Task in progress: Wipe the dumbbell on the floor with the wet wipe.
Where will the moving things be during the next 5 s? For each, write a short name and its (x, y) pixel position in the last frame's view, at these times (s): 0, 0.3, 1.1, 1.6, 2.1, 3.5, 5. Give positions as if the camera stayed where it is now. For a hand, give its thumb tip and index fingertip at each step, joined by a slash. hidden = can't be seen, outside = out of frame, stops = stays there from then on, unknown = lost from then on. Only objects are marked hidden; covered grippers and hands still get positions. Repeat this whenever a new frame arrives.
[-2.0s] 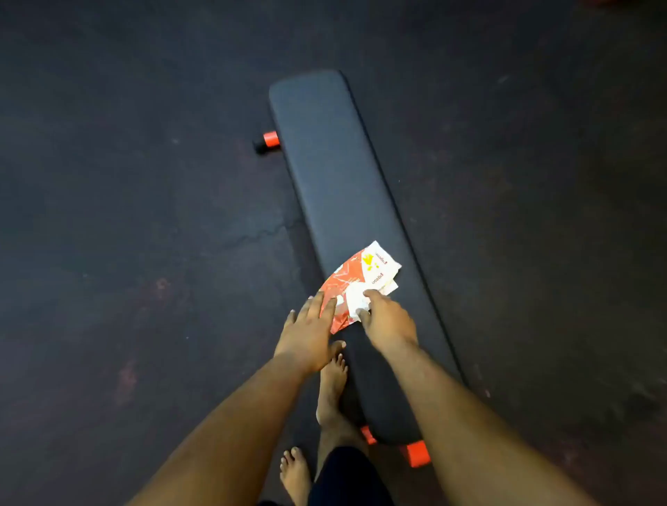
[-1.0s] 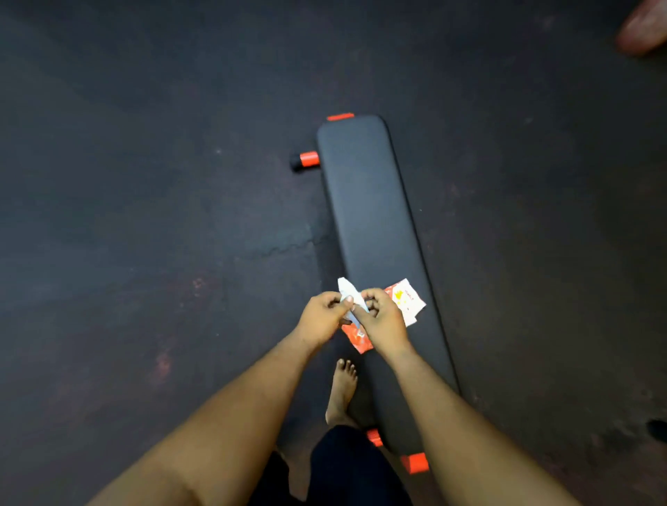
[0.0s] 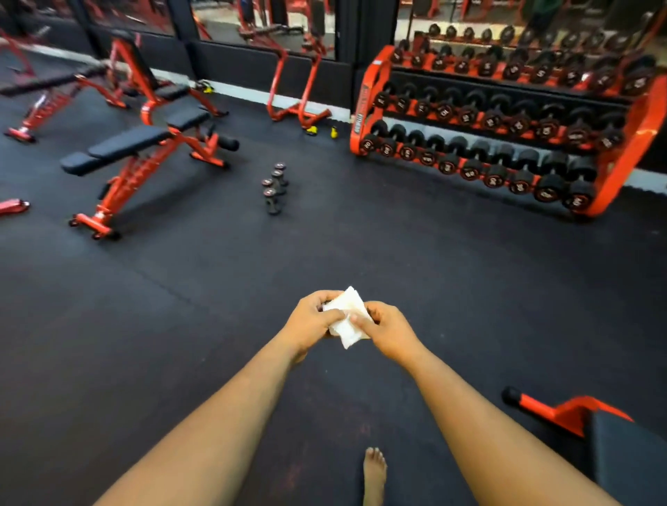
white wet wipe: (348, 316) (341, 250) (296, 166) (300, 132) (299, 114) (275, 96) (276, 191)
left hand: (344, 316)/(348, 300) (340, 246)/(338, 257) (293, 159)/(296, 169) (295, 128)/(299, 133) (292, 116)/(294, 117) (273, 97)/(273, 98) (278, 197)/(271, 191)
right hand: (353, 315)/(353, 318) (347, 255)/(350, 260) (297, 156)/(299, 160) (305, 136)/(305, 133) (305, 112)/(305, 114) (277, 94)/(274, 94) (277, 190)/(275, 191)

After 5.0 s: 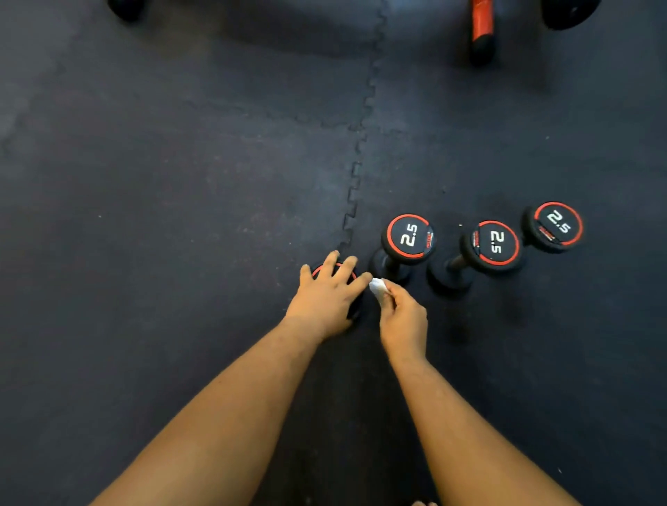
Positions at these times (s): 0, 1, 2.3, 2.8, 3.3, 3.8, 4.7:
white wet wipe: (378, 289) (254, 332) (274, 328) (274, 325) (280, 321) (265, 332) (260, 342)
black 2.5 dumbbell with red ring: (339, 289) (274, 325) stops
left hand: (354, 312)/(368, 268) (258, 373)/(223, 313) (253, 376)/(231, 316) (252, 374)/(230, 316) stops
right hand: (382, 288)/(379, 280) (258, 350)/(250, 320) (272, 368)/(262, 334) (273, 347)/(262, 322) (281, 341)/(272, 315) (271, 360)/(257, 334) (265, 365)/(253, 344)

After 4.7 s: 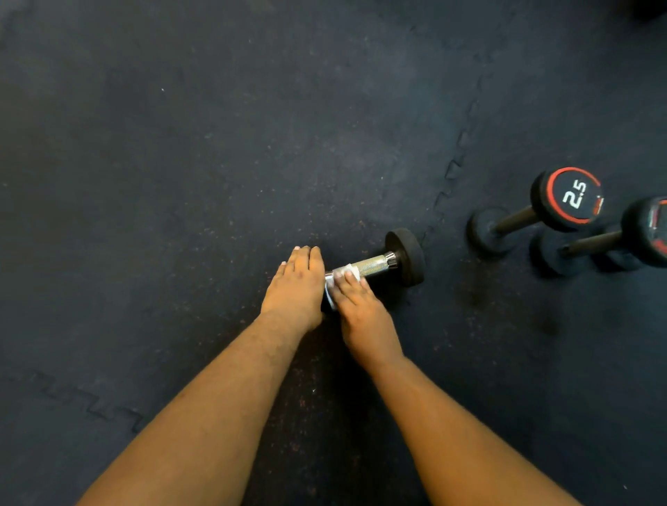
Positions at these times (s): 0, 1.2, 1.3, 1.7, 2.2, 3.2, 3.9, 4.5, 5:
white wet wipe: (341, 280) (371, 276) (371, 275) (374, 269) (366, 276) (360, 265) (359, 265) (359, 265) (380, 289)
right hand: (345, 307)/(332, 280) (378, 255)/(374, 254) (376, 248)/(374, 252) (385, 242)/(379, 248) (366, 254)/(364, 256) (363, 290)/(352, 260) (333, 283)/(327, 264) (374, 278)/(368, 255) (382, 305)/(385, 283)

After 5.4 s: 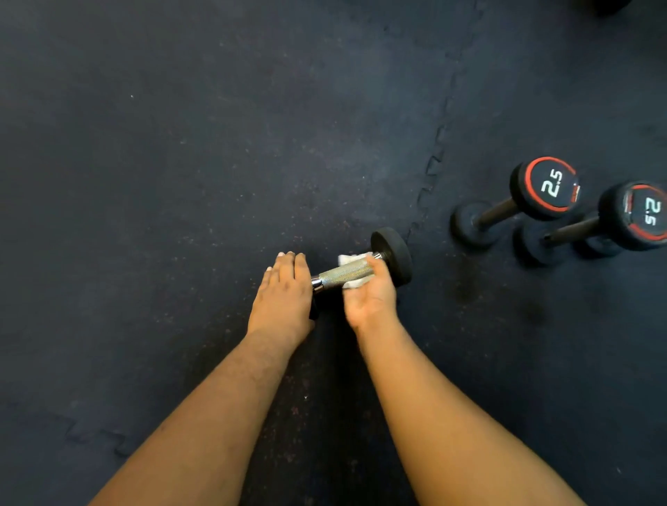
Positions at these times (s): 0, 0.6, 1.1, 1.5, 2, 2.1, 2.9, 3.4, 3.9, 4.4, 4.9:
white wet wipe: (355, 271) (340, 247) (331, 268) (348, 262) (344, 264) (329, 267) (425, 222) (431, 230) (540, 249) (516, 233) (384, 257)
black 2.5 dumbbell with red ring: (343, 273) (342, 273) (342, 271) (343, 272) (343, 272) (341, 269) (348, 195) (327, 179) (328, 190) stops
black 2.5 dumbbell with red ring: (508, 208) (508, 208) (508, 208) (508, 208) (508, 208) (508, 208) (508, 208) (508, 208) (517, 203) (462, 217) (380, 259)
left hand: (312, 315)/(296, 250) (313, 317)/(295, 249) (310, 313)/(296, 250) (312, 315)/(298, 249) (316, 315)/(299, 248) (312, 314)/(299, 248) (369, 232)/(370, 143) (383, 211)/(372, 147) (567, 232)/(577, 153) (474, 253)/(492, 177) (367, 310)/(349, 245)
right hand: (359, 257)/(357, 255) (346, 263)/(343, 241) (334, 310)/(320, 277) (348, 296)/(341, 262) (344, 295)/(333, 263) (331, 300)/(314, 275) (435, 239)/(425, 214) (440, 245)/(430, 222) (544, 260)/(542, 242) (520, 250)/(521, 228) (391, 278)/(375, 255)

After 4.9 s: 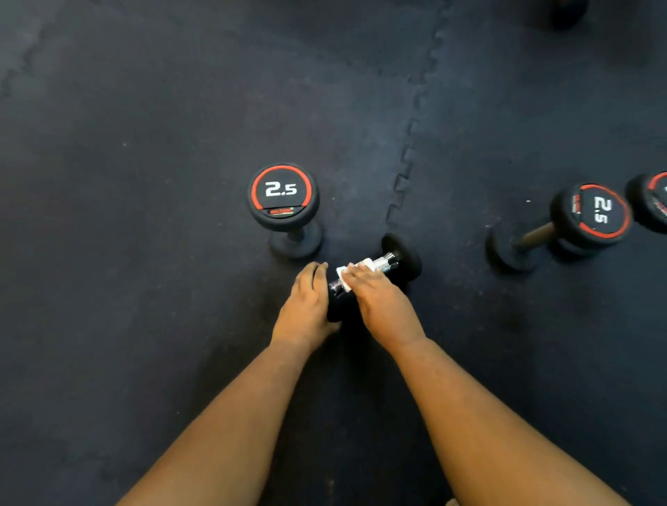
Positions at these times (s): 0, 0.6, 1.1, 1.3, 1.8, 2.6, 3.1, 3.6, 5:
white wet wipe: (355, 271) (381, 262) (367, 272) (369, 270) (368, 270) (374, 310) (378, 292) (383, 278) (364, 282)
right hand: (363, 292)/(347, 270) (372, 289)/(371, 257) (371, 302)/(360, 267) (366, 303)/(359, 266) (366, 292)/(357, 263) (380, 327)/(374, 302) (379, 286)/(382, 279) (389, 261)/(384, 261) (365, 264)/(361, 267)

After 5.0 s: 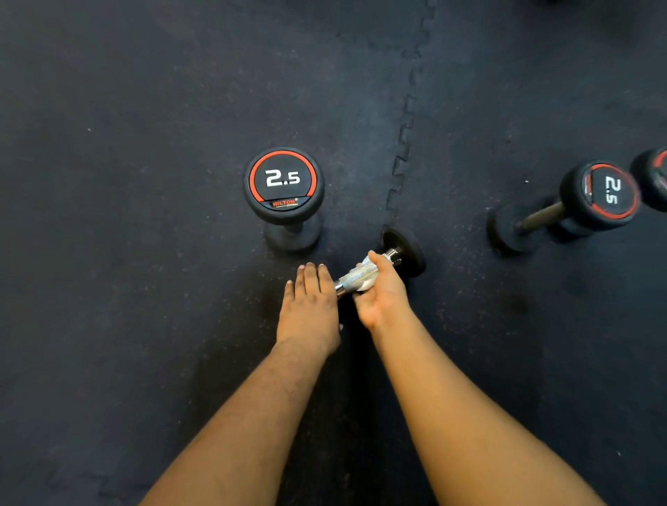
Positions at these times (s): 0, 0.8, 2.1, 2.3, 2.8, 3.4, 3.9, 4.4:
white wet wipe: (365, 274) (374, 270) (367, 264) (376, 255) (355, 268) (356, 266) (357, 264) (351, 267)
right hand: (365, 256)/(360, 259) (381, 250)/(377, 254) (361, 300)/(350, 269) (365, 294)/(352, 263) (365, 318)/(344, 280) (371, 266)/(363, 260) (351, 303)/(335, 278) (353, 303)/(335, 277)

